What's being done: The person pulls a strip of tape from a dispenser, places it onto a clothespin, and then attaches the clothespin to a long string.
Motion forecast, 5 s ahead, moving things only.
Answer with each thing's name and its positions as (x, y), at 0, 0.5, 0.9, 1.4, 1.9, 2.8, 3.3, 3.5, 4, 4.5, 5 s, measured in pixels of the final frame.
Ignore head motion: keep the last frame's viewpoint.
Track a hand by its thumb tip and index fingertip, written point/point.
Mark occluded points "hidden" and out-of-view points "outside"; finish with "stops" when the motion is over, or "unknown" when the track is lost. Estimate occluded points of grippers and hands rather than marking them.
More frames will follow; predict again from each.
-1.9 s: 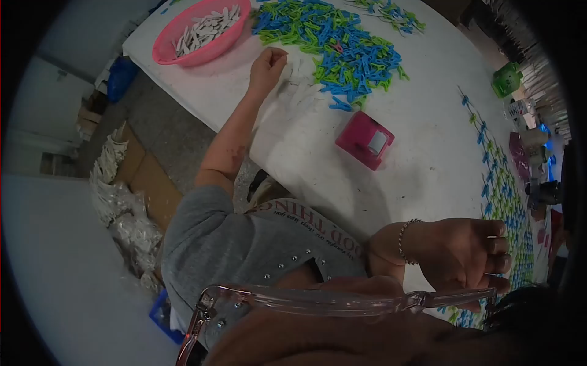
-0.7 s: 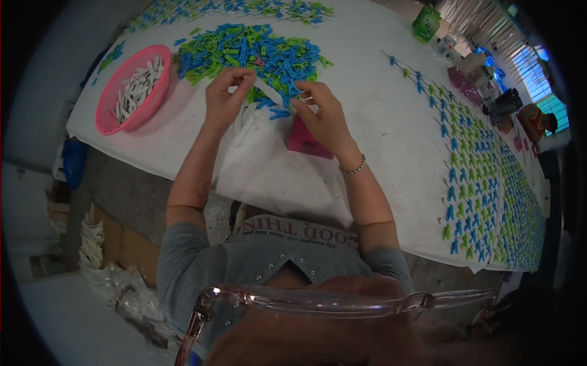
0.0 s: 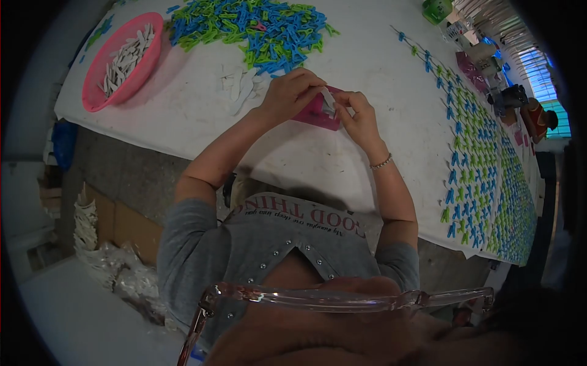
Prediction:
white strip: (328, 98) (323, 96) (338, 102) (348, 92) (332, 98) (356, 98) (313, 62) (314, 65) (305, 67) (306, 73) (307, 73)
green clothespin: hidden (298, 70) (298, 70) (298, 70) (298, 70) (298, 70) (298, 70) (316, 42) (365, 89) (378, 99) (330, 85)
left hand: (319, 88)/(322, 83) (307, 95)/(308, 90) (323, 101)/(320, 97) (337, 105)/(333, 100) (316, 98)/(320, 86) (339, 103)/(343, 92) (304, 84)/(301, 70) (303, 85)/(301, 69) (302, 83)/(303, 68) (303, 88)/(304, 72) (304, 89)/(305, 73)
right hand: (337, 105)/(338, 97) (338, 107)/(335, 100) (354, 111)/(351, 103) (344, 102)/(348, 84) (336, 105)/(335, 91) (367, 108)/(369, 88) (327, 59)/(332, 52) (325, 50)/(329, 47) (374, 98)/(376, 94) (369, 108)/(378, 97) (340, 101)/(347, 90)

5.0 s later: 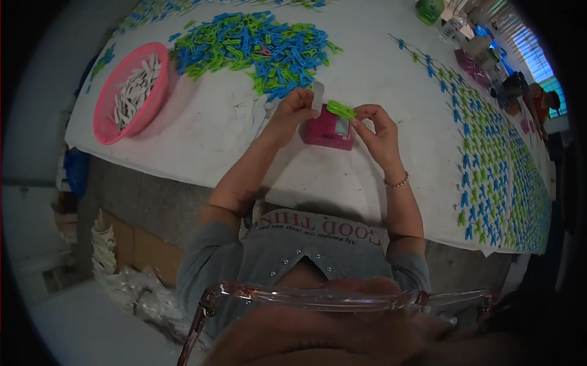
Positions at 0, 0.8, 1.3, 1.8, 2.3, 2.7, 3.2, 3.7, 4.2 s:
white strip: (317, 97) (330, 94) (436, 96) (445, 97) stops
green clothespin: (341, 110) (346, 100) (440, 99) (448, 100) stops
left hand: (316, 112)/(315, 96) (321, 113)/(319, 93) (300, 97)/(297, 89) (299, 95)/(296, 88) (299, 95)/(297, 87) (305, 100)/(303, 91) (302, 101)/(301, 94) (297, 101)/(297, 92) (303, 103)/(304, 94)
right hand: (352, 122)/(357, 110) (355, 112)/(359, 104) (440, 100)/(436, 100) (448, 101)/(446, 102) (448, 102)/(444, 102) (417, 99)/(417, 99) (411, 102)/(411, 101) (407, 100)/(408, 99) (405, 101)/(405, 100)

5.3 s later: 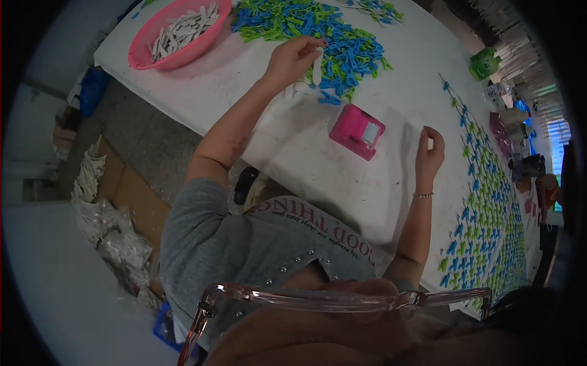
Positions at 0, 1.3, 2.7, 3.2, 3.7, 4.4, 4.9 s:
white strip: (317, 67) (381, 137) (379, 134) (398, 140) (368, 86) (368, 94) (368, 102)
blue clothespin: hidden hidden hidden hidden hidden (392, 81) (414, 125)
left hand: (322, 56)/(321, 50) (364, 128)/(364, 124) (362, 128)/(365, 119) (384, 140)/(389, 132) (357, 107)/(355, 92) (355, 106)/(356, 91) (358, 114)/(360, 99)
right hand: (426, 131)/(428, 128) (388, 147)/(388, 141) (384, 146)/(388, 134) (410, 152)/(412, 138) (384, 92)/(387, 86) (390, 87)/(391, 83) (414, 134)/(420, 123)

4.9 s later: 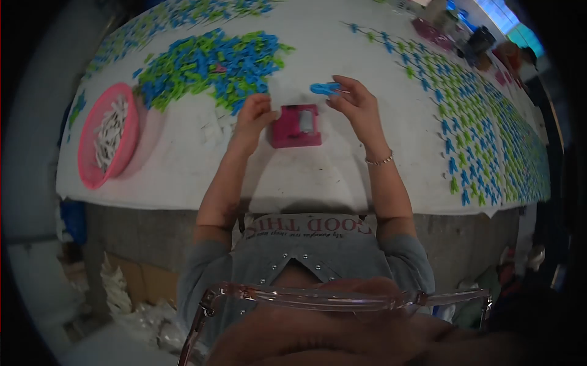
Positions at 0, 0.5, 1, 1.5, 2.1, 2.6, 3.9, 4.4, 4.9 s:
white strip: (275, 97) (284, 101) (292, 97) (384, 64) (392, 58) stops
blue clothespin: (324, 89) (301, 107) (302, 99) (387, 65) (394, 59) stops
left hand: (276, 113)/(270, 98) (282, 118)/(275, 101) (284, 117)/(278, 101) (266, 103)/(263, 98) (266, 104)/(263, 99) (265, 105)/(262, 101) (265, 107)/(262, 102) (262, 108)/(260, 104) (260, 106)/(256, 103)
right hand: (332, 96)/(333, 81) (310, 116)/(310, 104) (317, 107)/(318, 96) (390, 66)/(385, 68) (396, 60)/(392, 60) (396, 78)/(402, 77) (385, 70)/(392, 71) (399, 79)/(406, 82) (406, 76)/(412, 81)

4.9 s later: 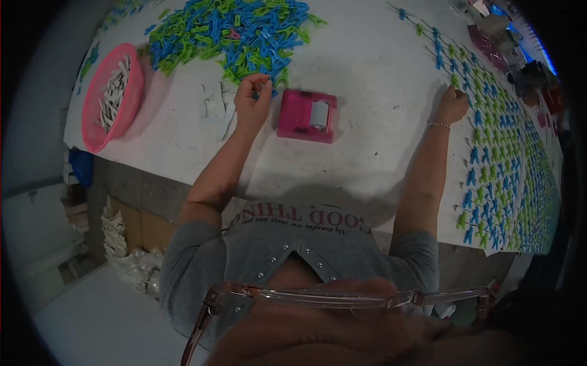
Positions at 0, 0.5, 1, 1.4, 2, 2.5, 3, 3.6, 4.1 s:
white strip: hidden hidden hidden hidden hidden hidden hidden (228, 119) (288, 121)
left hand: (269, 84)/(266, 79) (273, 84)/(269, 78) (276, 88)/(273, 81) (276, 88)/(273, 82) (275, 89)/(274, 82) (274, 90)/(273, 83) (254, 89)/(251, 81) (226, 125)/(221, 120) (288, 130)/(296, 112)
right hand: (450, 84)/(455, 91) (450, 92)/(452, 97) (404, 100)/(413, 95) (395, 102)/(404, 96) (396, 106)/(404, 99) (395, 107)/(404, 101) (394, 107)/(403, 101) (392, 107)/(400, 101) (306, 153)/(306, 141)

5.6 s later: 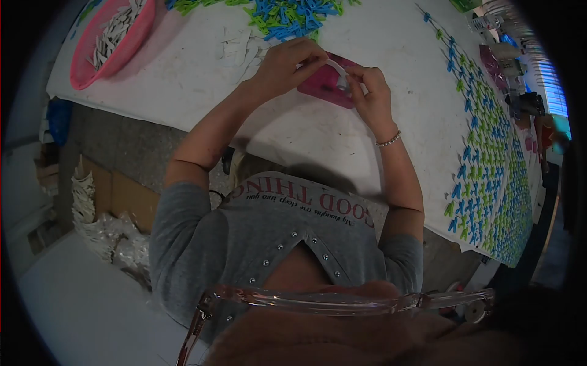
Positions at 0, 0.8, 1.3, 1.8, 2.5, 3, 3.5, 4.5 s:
white strip: (337, 68) (371, 74) (352, 68) (355, 77) (360, 43) (320, 36) (332, 48) (416, 37)
blue clothespin: hidden hidden hidden hidden hidden (334, 13) (365, 66) (419, 41)
left hand: (319, 62)/(323, 56) (354, 78)/(351, 72) (350, 68)/(354, 54) (334, 73)/(337, 62) (340, 65)/(340, 51) (314, 51)/(309, 33) (323, 63)/(323, 45) (312, 43)/(310, 33)
right hand: (352, 78)/(350, 71) (380, 77)/(385, 64) (354, 79)/(358, 63) (365, 89)/(367, 74) (385, 61)/(385, 47) (338, 18)/(342, 14) (374, 77)/(382, 73) (424, 47)/(415, 50)

